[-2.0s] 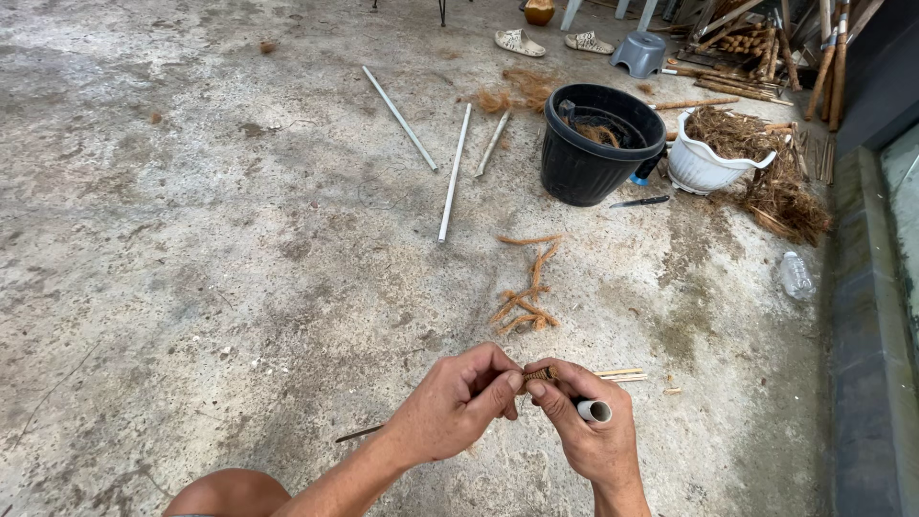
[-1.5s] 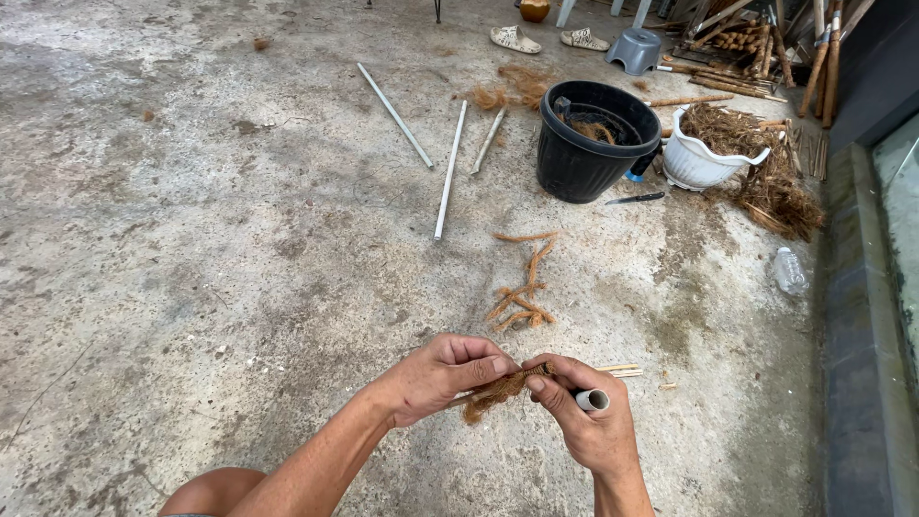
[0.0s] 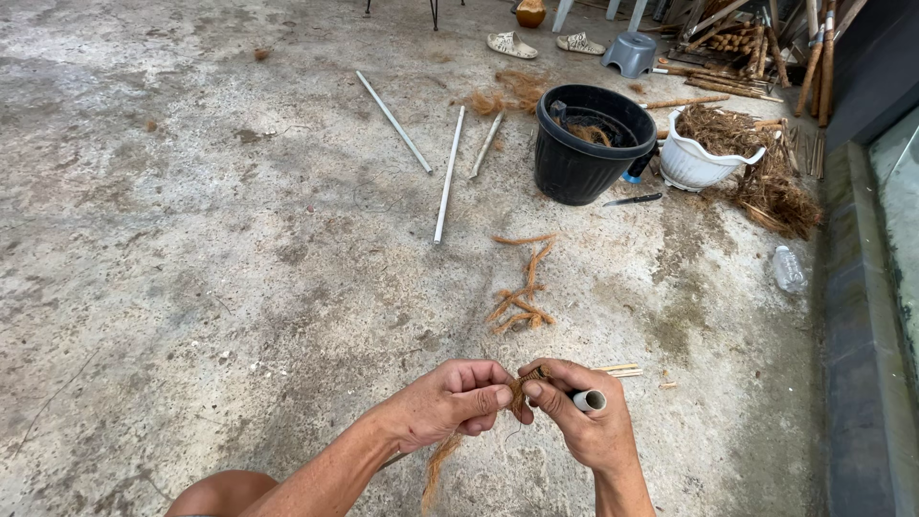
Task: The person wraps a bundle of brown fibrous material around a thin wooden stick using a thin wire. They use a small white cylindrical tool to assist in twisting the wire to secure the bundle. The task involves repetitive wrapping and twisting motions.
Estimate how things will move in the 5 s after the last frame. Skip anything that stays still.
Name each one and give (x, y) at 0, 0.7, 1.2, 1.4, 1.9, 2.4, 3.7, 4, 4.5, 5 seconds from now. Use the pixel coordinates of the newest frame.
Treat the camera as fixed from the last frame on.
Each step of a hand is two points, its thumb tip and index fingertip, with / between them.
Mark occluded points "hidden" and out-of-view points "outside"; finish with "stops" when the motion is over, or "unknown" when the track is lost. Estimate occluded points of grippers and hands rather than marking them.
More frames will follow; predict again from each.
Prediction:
thin wooden stick wrapped with brown fiber: (514, 395) (520, 381) (497, 364) (487, 348) (491, 361) (473, 327) (362, 387) (371, 404) (382, 415) (355, 394)
short white pipe wire-wrapping tool: (587, 401) (593, 397) (611, 397) (597, 407) (566, 406) (530, 438) (530, 457) (553, 440) (581, 391) (539, 369)
left hand: (509, 387)/(514, 400) (512, 395)/(523, 385) (493, 372)/(502, 372) (482, 358)/(490, 358) (483, 364)/(486, 366) (469, 338)/(473, 332) (458, 403)/(460, 400) (480, 440)/(462, 444) (492, 464)/(487, 458) (465, 374)/(470, 373)
right hand: (529, 388)/(519, 379) (535, 382)/(530, 364) (562, 376)/(558, 368) (544, 386)/(545, 389) (517, 374)/(522, 353) (483, 398)/(507, 419) (506, 411)/(529, 436) (512, 398)/(542, 422) (529, 378)/(560, 397) (509, 367)/(528, 385)

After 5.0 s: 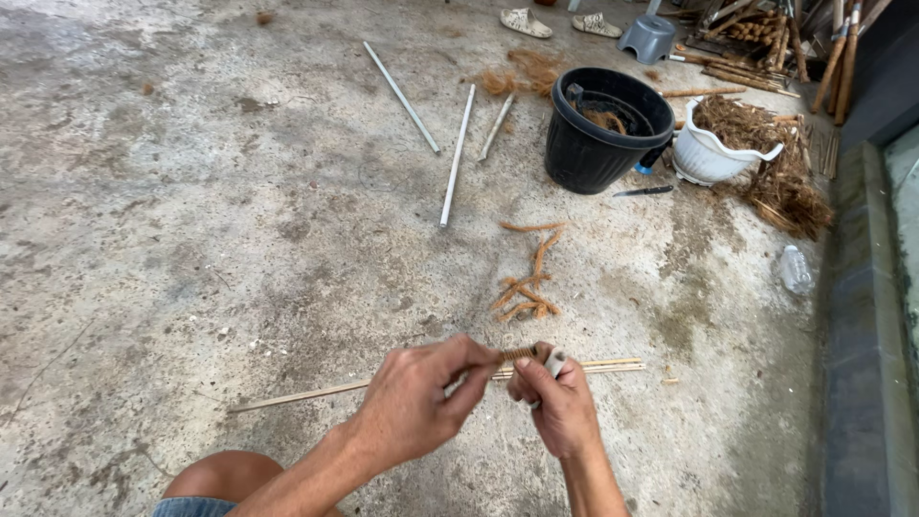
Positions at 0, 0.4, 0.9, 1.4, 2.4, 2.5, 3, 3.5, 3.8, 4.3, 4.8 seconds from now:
thin wooden stick wrapped with brown fiber: (370, 383) (352, 375) (344, 369) (341, 365) (396, 392) (398, 394) (470, 331) (456, 323) (450, 325) (441, 316) (348, 378)
short white pipe wire-wrapping tool: (553, 365) (533, 379) (481, 428) (463, 453) (571, 387) (575, 374) (538, 376) (529, 374) (528, 374) (527, 386) (470, 437)
left hand: (482, 368)/(487, 368) (448, 327)/(449, 299) (442, 318)/(437, 314) (438, 323)/(432, 329) (501, 443)/(488, 442) (507, 442)/(491, 441) (464, 341)/(467, 340) (458, 326)/(448, 333) (460, 334)/(446, 333) (446, 325)/(442, 326) (450, 330)/(450, 326)
right hand: (522, 361)/(541, 380) (504, 367)/(516, 397) (453, 411)/(485, 436) (456, 432)/(470, 441) (534, 369)/(559, 389) (534, 364)/(557, 384) (505, 362)/(521, 385) (501, 365)/(519, 391) (497, 367)/(515, 393) (492, 375)/(509, 405) (452, 413)/(479, 430)

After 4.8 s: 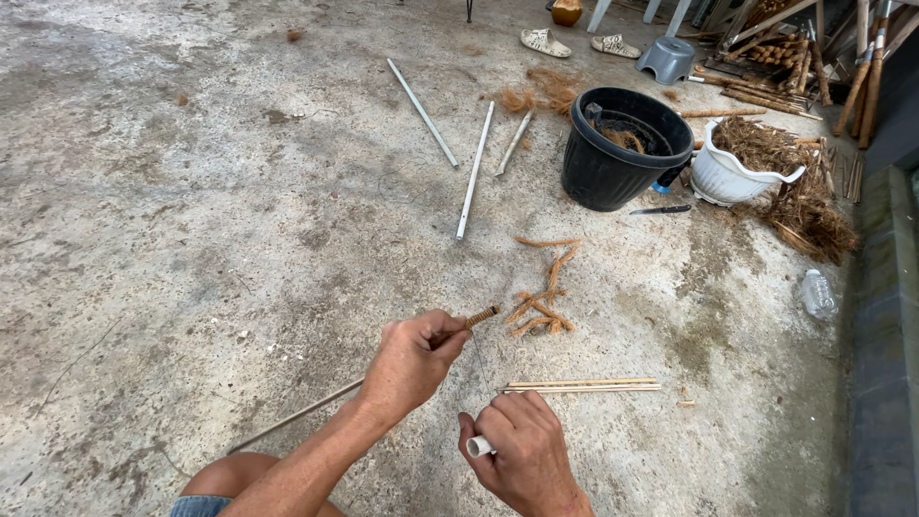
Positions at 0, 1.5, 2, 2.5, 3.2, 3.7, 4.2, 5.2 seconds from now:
thin wooden stick wrapped with brown fiber: (362, 382) (387, 400) (447, 324) (344, 387) (355, 380) (371, 393) (404, 414) (336, 376)
short white pipe wire-wrapping tool: (481, 447) (557, 381) (516, 424) (464, 460) (480, 467) (547, 473) (594, 387) (481, 452)
left hand: (464, 338)/(464, 334) (499, 414)/(501, 411) (454, 331)/(450, 337) (446, 338)/(437, 346) (454, 349)/(460, 351) (474, 408)/(481, 411) (512, 463)/(504, 471) (435, 320)/(426, 333)
right hand: (464, 421)/(491, 440) (518, 380)/(542, 397) (479, 412)/(503, 440) (447, 440)/(470, 460) (467, 442)/(496, 458) (518, 419)/(541, 443) (548, 378)/(572, 397) (456, 429)/(486, 459)

